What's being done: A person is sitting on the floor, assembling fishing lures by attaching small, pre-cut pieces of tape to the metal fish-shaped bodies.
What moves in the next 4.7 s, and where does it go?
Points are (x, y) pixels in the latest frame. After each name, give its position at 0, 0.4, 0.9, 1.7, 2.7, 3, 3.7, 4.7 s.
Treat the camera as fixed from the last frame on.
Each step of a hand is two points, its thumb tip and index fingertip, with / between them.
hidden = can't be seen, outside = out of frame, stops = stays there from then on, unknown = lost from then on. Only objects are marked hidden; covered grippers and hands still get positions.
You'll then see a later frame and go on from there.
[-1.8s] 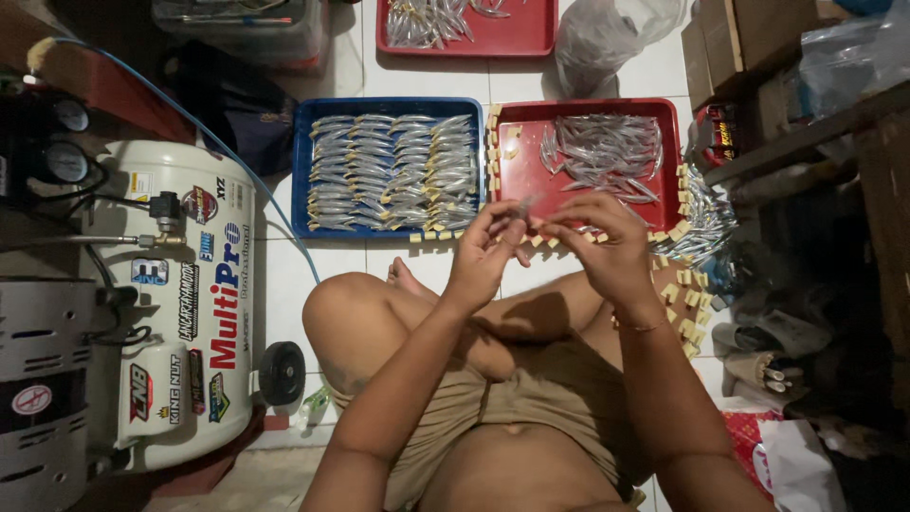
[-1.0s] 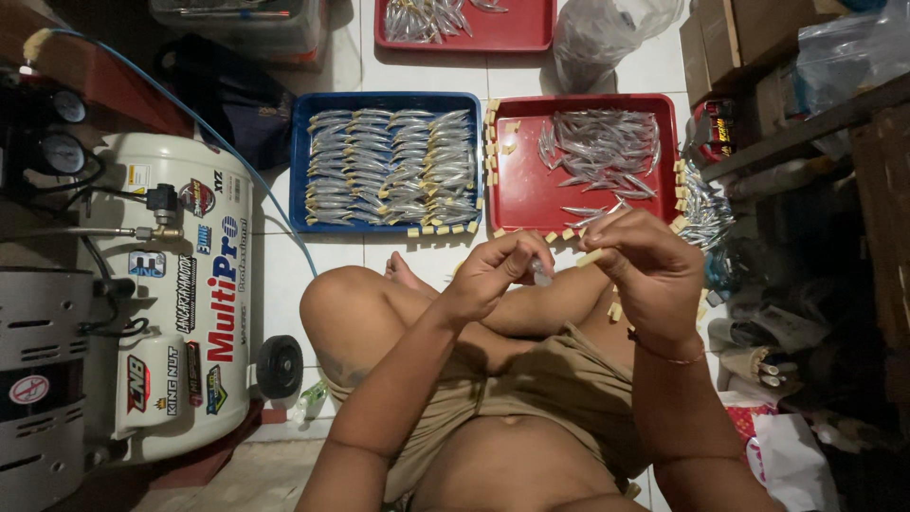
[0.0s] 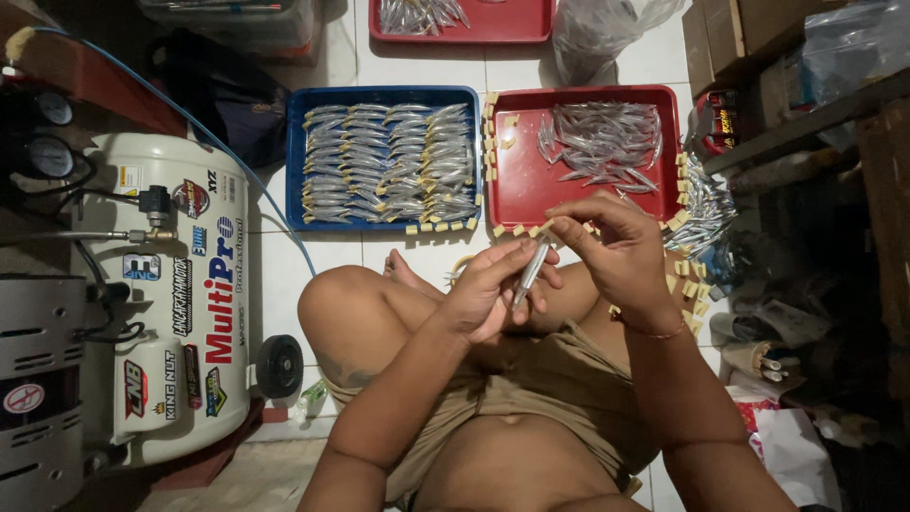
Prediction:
silver fish-shaped lure body: (530, 273) (533, 268) (529, 274) (511, 236) stops
small yellow tape piece: (546, 228) (545, 224) (557, 240) (537, 210) (535, 220) (539, 216) stops
left hand: (531, 244)/(555, 256) (533, 240)/(557, 252) (537, 247)/(553, 259) (525, 235)/(525, 222) (531, 259)/(528, 232) (534, 251)/(528, 226) (525, 235)/(522, 217) (529, 240)/(528, 217)
right hand: (547, 223)/(549, 212) (547, 219)/(548, 208) (553, 252)/(569, 239) (554, 230)/(544, 234) (546, 249)/(537, 255) (565, 206)/(602, 171) (525, 225)/(582, 180) (543, 218)/(583, 188)

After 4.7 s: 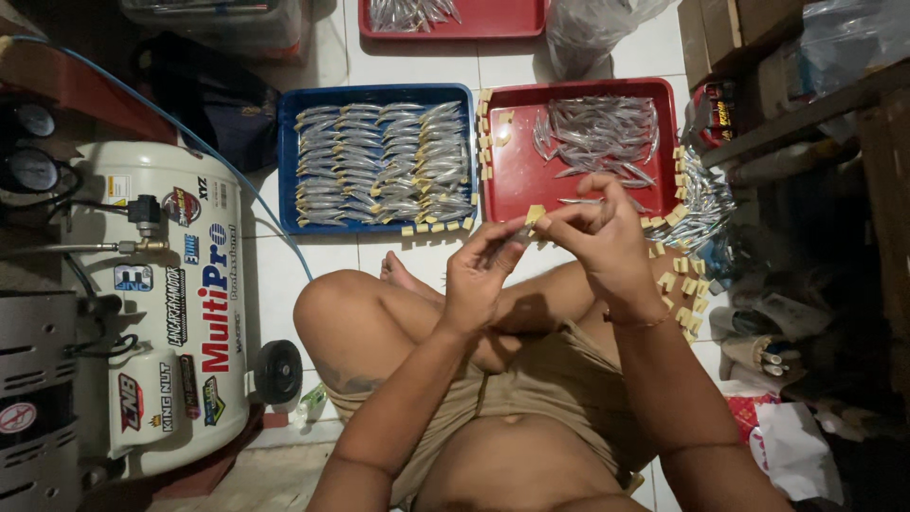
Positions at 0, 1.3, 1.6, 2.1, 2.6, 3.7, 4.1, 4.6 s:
silver fish-shaped lure body: (503, 245) (505, 262) (506, 263) (505, 266) (506, 241) (377, 185) hidden hidden
small yellow tape piece: (535, 215) (534, 220) (536, 223) (528, 226) (500, 214) hidden hidden hidden
silver fish-shaped lure body: hidden hidden hidden hidden hidden hidden (557, 152) (458, 160)
left hand: (524, 244)/(522, 220) (505, 235)/(526, 236) (507, 228)/(534, 230) (508, 236)/(535, 237) (502, 214)/(508, 204) (375, 184)/(374, 183) (375, 189)/(375, 186) (454, 156)/(471, 149)
right hand: (538, 221)/(578, 189) (541, 215)/(553, 167) (543, 209)/(539, 176) (531, 214)/(556, 198) (516, 252)/(531, 223) (566, 202)/(569, 198) (557, 177)/(565, 177) (475, 197)/(473, 189)

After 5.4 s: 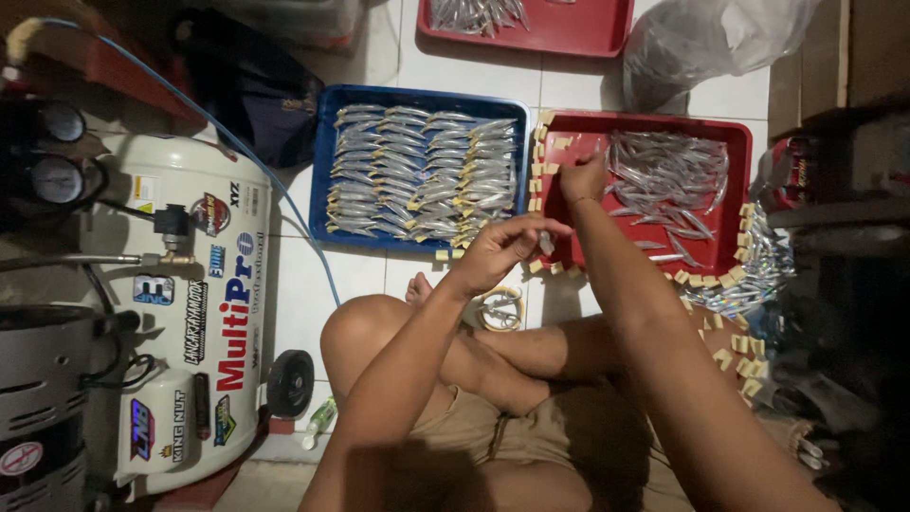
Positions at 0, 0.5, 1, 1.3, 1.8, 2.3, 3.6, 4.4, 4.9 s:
silver fish-shaped lure body: (545, 242) (539, 232) (532, 215) (541, 265) (556, 294) (577, 336) (574, 360) (570, 347) (568, 351)
small yellow tape piece: (552, 168) (556, 166) (572, 178) (579, 264) (599, 292) (658, 315) (597, 315) (594, 308) (601, 314)
left hand: (536, 231)/(561, 224) (528, 221)/(554, 216) (566, 223)/(550, 201) (575, 263)/(570, 265) (574, 297)/(569, 280) (568, 321)/(593, 324) (583, 326)/(602, 333) (581, 320)/(599, 328) (584, 323)/(591, 325)
right hand: (564, 165)/(584, 161) (561, 165)/(569, 156) (580, 186)/(595, 155) (591, 268)/(618, 242) (592, 305)/(596, 292) (652, 331)/(666, 318) (607, 324)/(611, 311) (604, 316)/(608, 303) (598, 330)/(612, 315)

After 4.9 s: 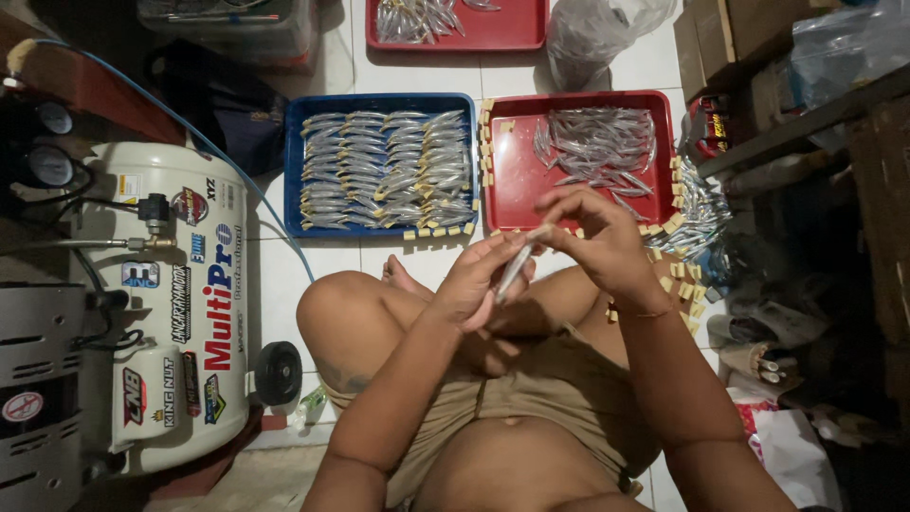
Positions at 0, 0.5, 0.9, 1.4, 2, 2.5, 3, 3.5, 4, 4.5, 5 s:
silver fish-shaped lure body: (513, 269) (505, 242) (504, 243) (503, 247) (509, 251) (510, 250) (507, 243) (505, 250) (516, 241) (513, 244) (516, 272)
small yellow tape piece: (537, 233) (528, 218) (528, 218) (524, 218) (537, 226) (533, 226) (527, 220) (534, 219) (534, 221) (528, 215) (531, 232)
left hand: (522, 241)/(530, 244) (518, 242)/(517, 228) (519, 241)/(520, 230) (529, 244)/(517, 229) (536, 253)/(530, 233) (535, 256)/(525, 234) (526, 243)/(517, 225) (531, 246)/(514, 219) (531, 247)/(524, 226) (517, 241)/(517, 224) (516, 243)/(530, 247)
right hand: (532, 240)/(542, 225) (529, 236)/(538, 225) (545, 231)/(542, 236) (542, 217)/(538, 213) (558, 211)/(604, 176) (536, 223)/(561, 176) (525, 234)/(570, 177) (534, 223)/(575, 196) (539, 219)/(563, 184) (529, 228)/(564, 169) (532, 231)/(554, 179)

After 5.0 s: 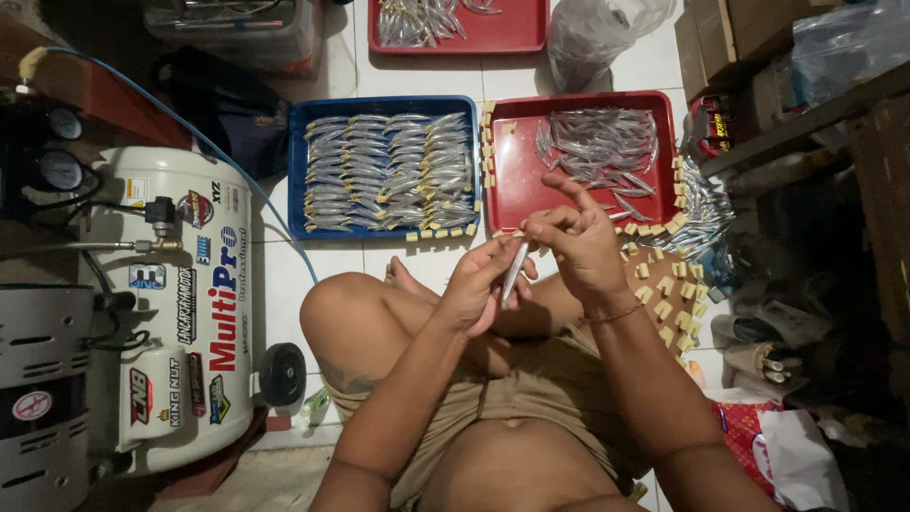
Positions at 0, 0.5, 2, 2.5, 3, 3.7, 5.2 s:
silver fish-shaped lure body: (513, 272) (510, 269) (518, 220) (387, 159) (392, 178) hidden hidden
small yellow tape piece: (528, 232) (532, 228) (499, 203) hidden hidden hidden hidden
silver fish-shaped lure body: hidden hidden hidden hidden (570, 181) (482, 163) (465, 162)
left hand: (513, 242)/(527, 246) (508, 241)/(529, 246) (514, 208)/(514, 197) (392, 165)/(393, 159) (382, 183)/(380, 181) (472, 163)/(484, 158) (458, 155)/(466, 142)
right hand: (529, 230)/(549, 178) (535, 215)/(531, 172) (529, 241)/(555, 182) (574, 202)/(582, 193) (566, 200)/(573, 199) (484, 157)/(488, 144) (522, 122)/(535, 102)

